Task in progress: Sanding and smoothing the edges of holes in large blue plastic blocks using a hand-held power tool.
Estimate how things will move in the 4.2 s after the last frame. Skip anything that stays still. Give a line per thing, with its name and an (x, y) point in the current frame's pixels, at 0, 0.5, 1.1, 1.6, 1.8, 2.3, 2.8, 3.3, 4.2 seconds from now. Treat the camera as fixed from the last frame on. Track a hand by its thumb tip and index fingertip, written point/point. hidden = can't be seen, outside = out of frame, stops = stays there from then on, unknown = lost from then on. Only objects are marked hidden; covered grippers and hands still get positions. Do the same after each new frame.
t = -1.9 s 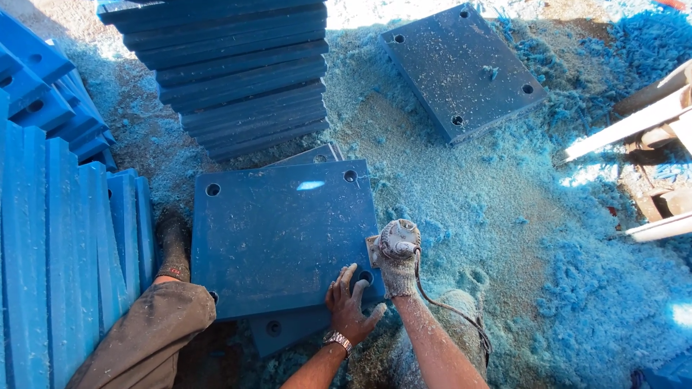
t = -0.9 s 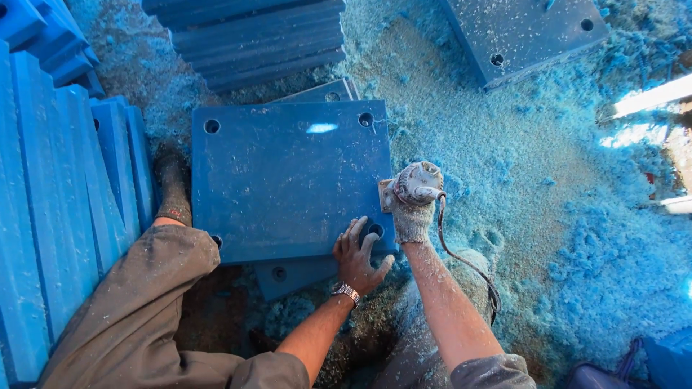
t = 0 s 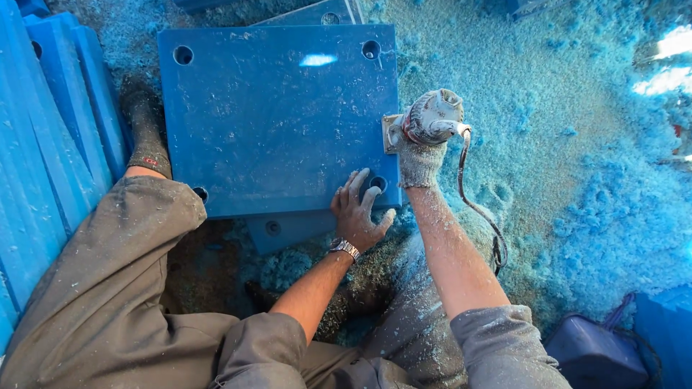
corded hand-held trim router: (428, 121) (429, 113) (428, 106) (429, 99) (429, 96) (429, 89) (428, 83) (428, 74) (431, 62)
right hand: (395, 129)/(421, 118) (394, 123)/(421, 110) (393, 117)/(420, 104) (395, 110)/(426, 98) (394, 109)/(422, 94) (393, 101)/(421, 86) (393, 92)/(422, 79) (394, 84)/(424, 71) (396, 74)/(430, 59)

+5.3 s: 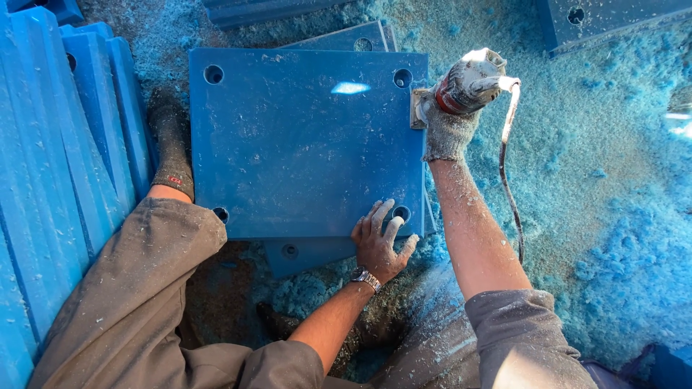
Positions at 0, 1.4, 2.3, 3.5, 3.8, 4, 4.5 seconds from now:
corded hand-held trim router: (462, 89) (453, 169) (456, 164) (458, 151) (459, 146) (459, 143) (461, 136)
blue plastic block with four corner holes: (309, 145) (311, 209) stops
left hand: (413, 236)/(401, 222) (408, 264)/(395, 249) (387, 179)/(377, 114) stops
right hand: (426, 98)/(458, 84) (422, 181)/(440, 161) (420, 172)/(439, 158) (421, 159)/(444, 142) (422, 154)/(445, 141) (422, 152)/(446, 137) (425, 144)/(451, 130)

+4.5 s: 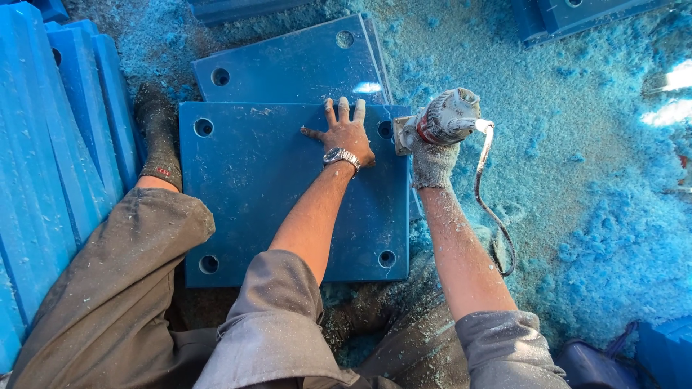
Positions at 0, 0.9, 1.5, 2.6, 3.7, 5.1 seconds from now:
corded hand-held trim router: (442, 121) (444, 107) (446, 98) (448, 82) (470, 86) (522, 243)
blue plastic block with four corner holes: (295, 194) (297, 193) (297, 192) (298, 193) (298, 193) (317, 154)
left hand: (372, 163)/(361, 101) (370, 160)/(362, 100) (370, 159)/(363, 100) (373, 159)/(364, 100) (378, 163)/(379, 114) (391, 244)/(414, 212)
right hand: (408, 130)/(433, 115) (410, 118)/(438, 104) (410, 109)/(438, 95) (413, 97)/(444, 83) (440, 96)/(457, 80) (492, 247)/(515, 222)

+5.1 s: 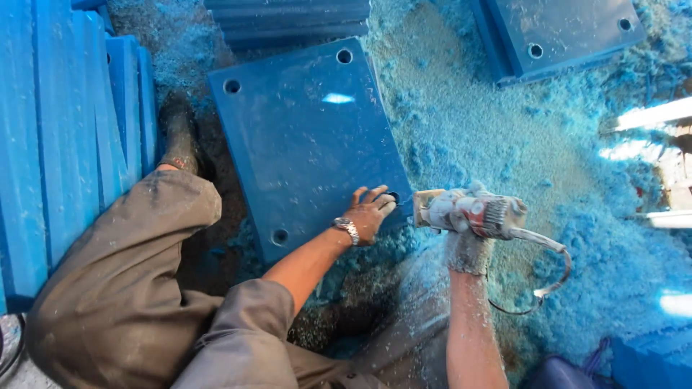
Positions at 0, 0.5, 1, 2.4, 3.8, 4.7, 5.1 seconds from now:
corded hand-held trim router: (476, 213) (429, 229) (417, 234) (422, 227) (419, 223) (419, 217) (420, 214)
left hand: (372, 234)/(394, 205) (354, 239)/(373, 220) (373, 248)/(377, 212) (393, 249)/(385, 213) (395, 244)/(373, 215) stops
right hand: (451, 215)/(471, 197) (404, 237)/(428, 217) (397, 249)/(412, 234) (396, 238)/(412, 221) (394, 229)/(415, 210) (393, 224)/(408, 214) (397, 217)/(410, 207)

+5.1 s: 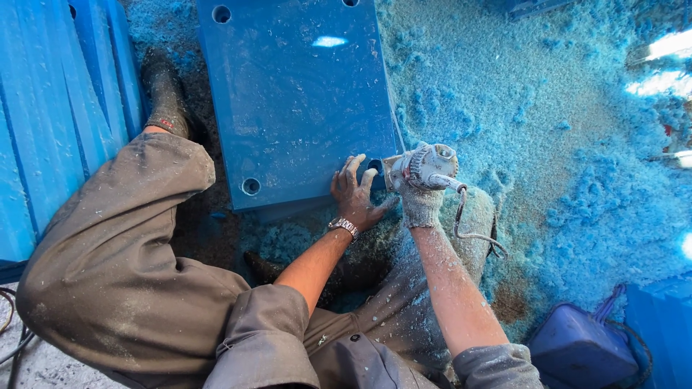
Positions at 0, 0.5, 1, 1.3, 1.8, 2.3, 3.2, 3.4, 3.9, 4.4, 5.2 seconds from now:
corded hand-held trim router: (424, 168) (424, 162) (423, 156) (423, 152) (422, 145) (422, 140) (421, 129) (420, 126) (418, 121) (419, 115) (418, 104)
right hand: (400, 171)/(413, 160) (395, 167)/(413, 154) (392, 164)/(413, 150) (392, 161)/(412, 143) (390, 155)/(410, 137) (389, 151)/(410, 134) (388, 140)/(408, 127) (387, 137)/(407, 121) (387, 131)/(411, 117) (387, 126)/(413, 108) (385, 116)/(413, 102)

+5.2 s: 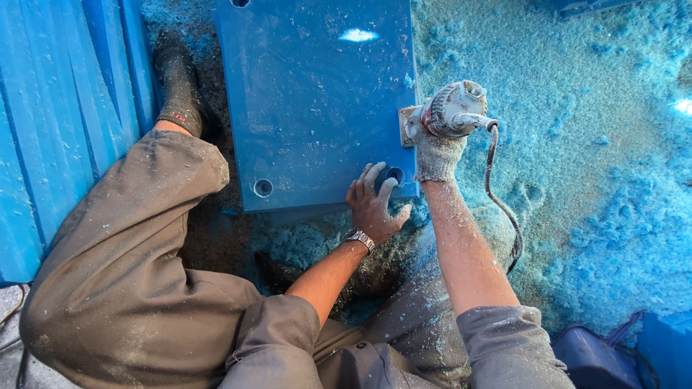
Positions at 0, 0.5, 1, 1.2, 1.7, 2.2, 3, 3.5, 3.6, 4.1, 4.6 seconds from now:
corded hand-held trim router: (448, 112) (448, 106) (449, 98) (449, 96) (451, 87) (451, 78) (453, 64) (454, 54) (454, 52) (454, 44) (454, 34)
right hand: (412, 123)/(442, 109) (414, 115)/(444, 100) (413, 107)/(444, 96) (413, 105)/(445, 93) (413, 97)/(446, 84) (412, 90)/(440, 75) (413, 77)/(440, 64) (415, 64)/(444, 50) (416, 61)/(445, 47) (416, 55)/(447, 40) (415, 47)/(451, 32)

